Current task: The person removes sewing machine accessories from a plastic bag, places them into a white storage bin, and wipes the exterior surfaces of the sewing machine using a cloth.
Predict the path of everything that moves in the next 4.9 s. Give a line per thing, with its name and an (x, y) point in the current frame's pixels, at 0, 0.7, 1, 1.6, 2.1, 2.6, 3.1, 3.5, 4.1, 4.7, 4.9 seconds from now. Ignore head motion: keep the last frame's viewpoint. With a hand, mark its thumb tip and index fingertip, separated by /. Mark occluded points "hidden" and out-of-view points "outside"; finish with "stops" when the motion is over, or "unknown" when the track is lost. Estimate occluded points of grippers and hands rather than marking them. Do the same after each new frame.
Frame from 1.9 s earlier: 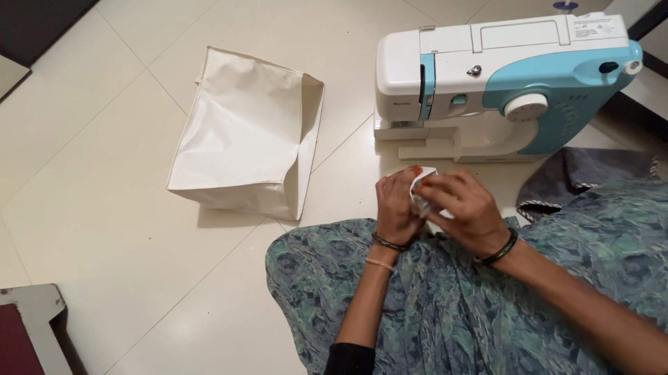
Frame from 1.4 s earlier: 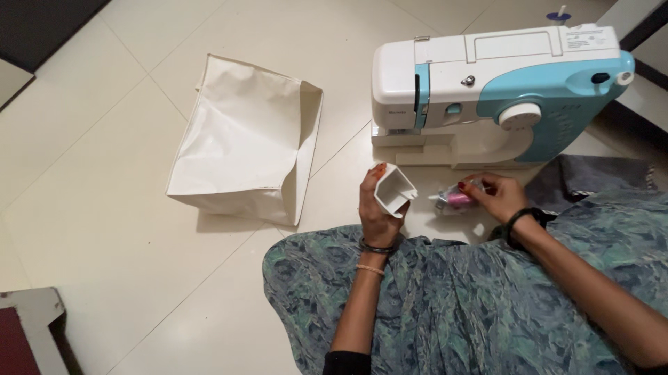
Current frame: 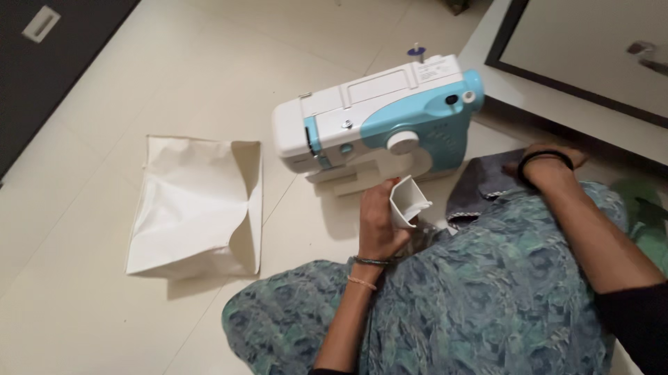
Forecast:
white plastic accessory compartment: (407, 202) (341, 219) (329, 223) (304, 206) (325, 179) (311, 190) (321, 200) (338, 205) (313, 198) (312, 204) (318, 204)
gray cloth with striped trim: (491, 185) (400, 187) (351, 214) (364, 214) (378, 199) (330, 225) (332, 228) (366, 224) (335, 239) (339, 236) (339, 228)
left hand: (411, 217)/(397, 179) (351, 234)/(333, 200) (346, 232)/(334, 201) (342, 217)/(340, 198) (295, 201)/(272, 191) (285, 185)/(301, 172) (296, 192)/(308, 183) (318, 191)/(319, 184) (288, 192)/(300, 183) (287, 196)/(298, 187) (294, 197)/(302, 188)
right hand: (498, 165)/(529, 156) (418, 162)/(418, 152) (374, 226)/(375, 207) (356, 244)/(348, 231) (364, 216)/(358, 206) (347, 231)/(336, 221) (350, 238)/(354, 217) (369, 259)/(375, 235) (368, 227)/(372, 206) (373, 237)/(379, 201) (370, 227)/(366, 214)

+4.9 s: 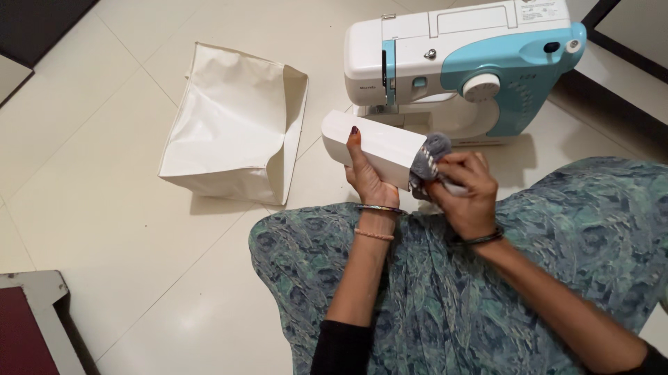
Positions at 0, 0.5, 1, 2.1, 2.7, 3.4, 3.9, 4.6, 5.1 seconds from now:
white plastic accessory compartment: (374, 149) (391, 153) (379, 165) (340, 149) (372, 131) (356, 179) (371, 158) (374, 171) (350, 180)
gray cloth with striped trim: (430, 164) (428, 195) (418, 187) (433, 169) (410, 154) (437, 185) (398, 176) (419, 170) (512, 156)
left hand: (353, 135)/(356, 130) (375, 134)/(369, 129) (360, 142)/(364, 142) (315, 134)/(326, 131) (351, 143)/(377, 146) (336, 168)/(377, 146) (361, 169)/(381, 154) (378, 164)/(375, 140) (326, 157)/(352, 159)
right hand: (431, 181)/(431, 166) (433, 213)/(437, 187) (434, 195)/(417, 176) (480, 212)/(470, 189) (381, 203)/(395, 161) (421, 197)/(420, 184) (385, 228)/(393, 190) (404, 164)/(389, 156) (478, 172)/(499, 151)

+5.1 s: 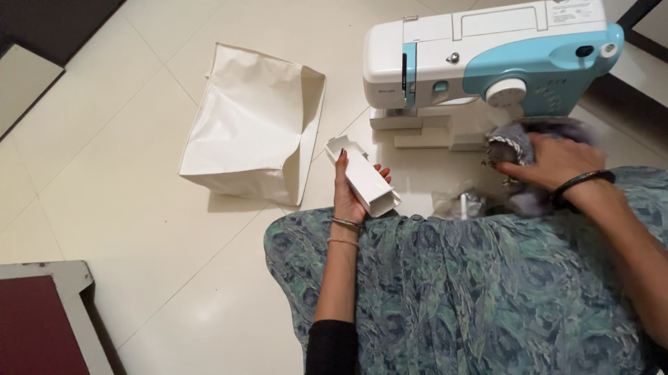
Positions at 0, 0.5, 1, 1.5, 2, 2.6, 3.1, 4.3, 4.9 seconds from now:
white plastic accessory compartment: (363, 178) (376, 180) (375, 189) (378, 189) (381, 187) (383, 180) (382, 177) (405, 182) (400, 182)
clear plastic bag of sewing accessories: (458, 204) (458, 204) (454, 161) (444, 170) (419, 172) (268, 183) hidden hidden hidden
left hand: (340, 154)/(366, 157) (346, 163)/(379, 163) (348, 170)/(378, 171) (349, 170)/(382, 172) (351, 169)/(384, 168) (362, 167)/(383, 161) (368, 172)/(392, 166) (387, 167)/(415, 159) (384, 174)/(403, 167)
right hand: (497, 175)/(520, 152) (455, 211)/(426, 179) (461, 177)/(461, 173) (475, 176)/(454, 166) (458, 173)/(459, 139) (437, 194)/(424, 180) (395, 211)/(393, 190) (423, 205)/(418, 183) (420, 194)/(417, 171)

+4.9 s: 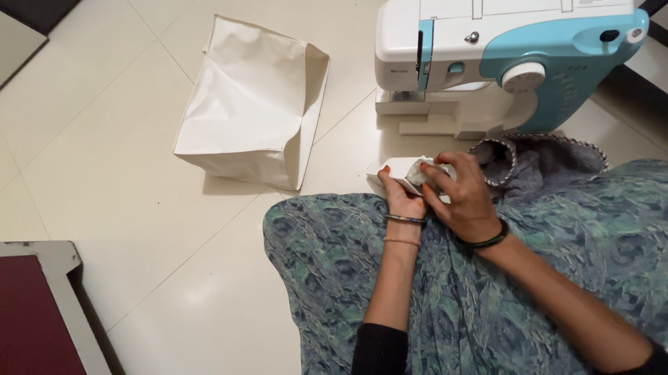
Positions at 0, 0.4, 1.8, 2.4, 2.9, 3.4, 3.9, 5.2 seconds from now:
white plastic accessory compartment: (401, 174) (407, 172) (365, 151) (378, 143) (378, 153) stops
clear plastic bag of sewing accessories: (424, 175) (436, 180) (443, 161) (443, 159) (454, 156) (457, 164) stops
left hand: (385, 165)/(404, 159) (388, 164)/(399, 160) (382, 147)/(343, 160) (408, 150)/(368, 136) (460, 178)/(427, 129) (442, 186)/(441, 156) (448, 187)/(447, 148) (444, 176)/(443, 155)
right hand: (427, 187)/(425, 163) (441, 193)/(443, 169) (458, 149)/(461, 133) (464, 145)/(465, 138) (479, 130)/(472, 136) (481, 167)/(489, 163) (471, 170)/(469, 162) (473, 148)/(473, 142)

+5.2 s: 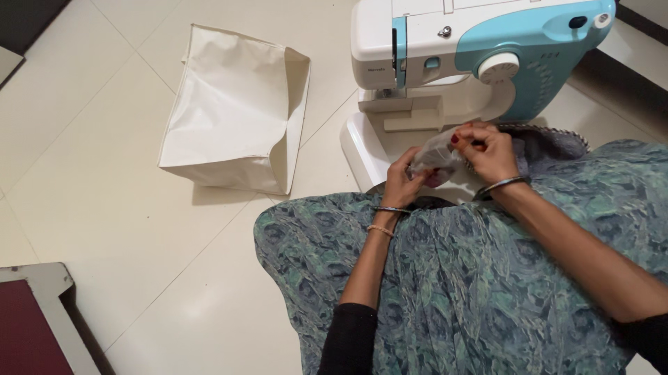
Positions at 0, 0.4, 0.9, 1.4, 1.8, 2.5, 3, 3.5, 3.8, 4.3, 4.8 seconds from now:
clear plastic bag of sewing accessories: (437, 158) (432, 161) (416, 151) (416, 154) (416, 144) (425, 138) (432, 139) (432, 154) (446, 131) (425, 140) (423, 149)
left hand: (429, 171)/(427, 150) (421, 160)/(423, 154) (398, 159)/(401, 147) (391, 157)/(397, 142) (393, 148)/(406, 137) (404, 147)/(407, 136) (403, 149)/(405, 139) (405, 143)/(412, 139) (395, 144)/(405, 137) (399, 146)/(402, 137) (410, 141)/(399, 145)
right hand: (455, 142)/(455, 136) (464, 137)/(462, 137) (483, 121)/(476, 135) (435, 156)/(435, 141) (443, 152)/(440, 151) (456, 140)/(456, 133) (460, 146)/(460, 140) (449, 151)/(444, 126) (469, 124)/(457, 121) (485, 127)/(477, 117) (464, 151)/(459, 144)

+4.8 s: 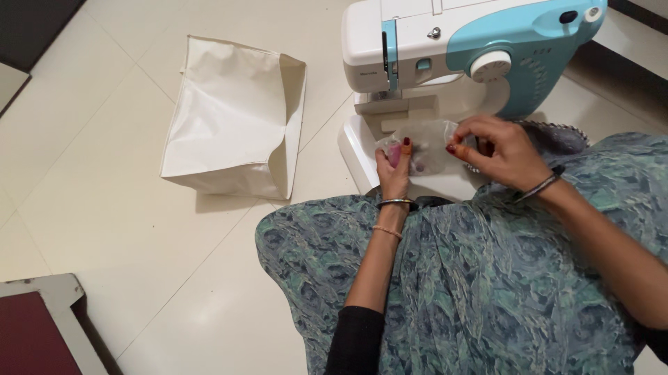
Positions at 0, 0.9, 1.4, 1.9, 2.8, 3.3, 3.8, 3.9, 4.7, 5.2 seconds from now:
clear plastic bag of sewing accessories: (420, 149) (426, 157) (426, 159) (428, 170) (421, 162) (422, 165) (422, 170) (423, 168) (433, 176) (447, 164)
small flat gray packet: hidden hidden hidden hidden (453, 189) (447, 187) (451, 142) (453, 141) hidden hidden
left hand: (408, 141)/(397, 145) (414, 148)/(412, 142) (409, 155)/(420, 149) (423, 155)/(424, 153) (396, 156)/(386, 150) (397, 159)/(389, 154) (394, 160)/(391, 157) (392, 159)/(390, 157) (400, 157)/(397, 157) (409, 153)/(429, 161)
right hand: (459, 149)/(455, 142) (452, 153)/(454, 144) (455, 158)/(457, 152) (453, 180)/(453, 176) (479, 157)/(471, 144) (451, 194)/(448, 182) (460, 132)/(457, 128) (465, 136)/(465, 130) (460, 164)/(458, 156) (461, 152)/(459, 147)

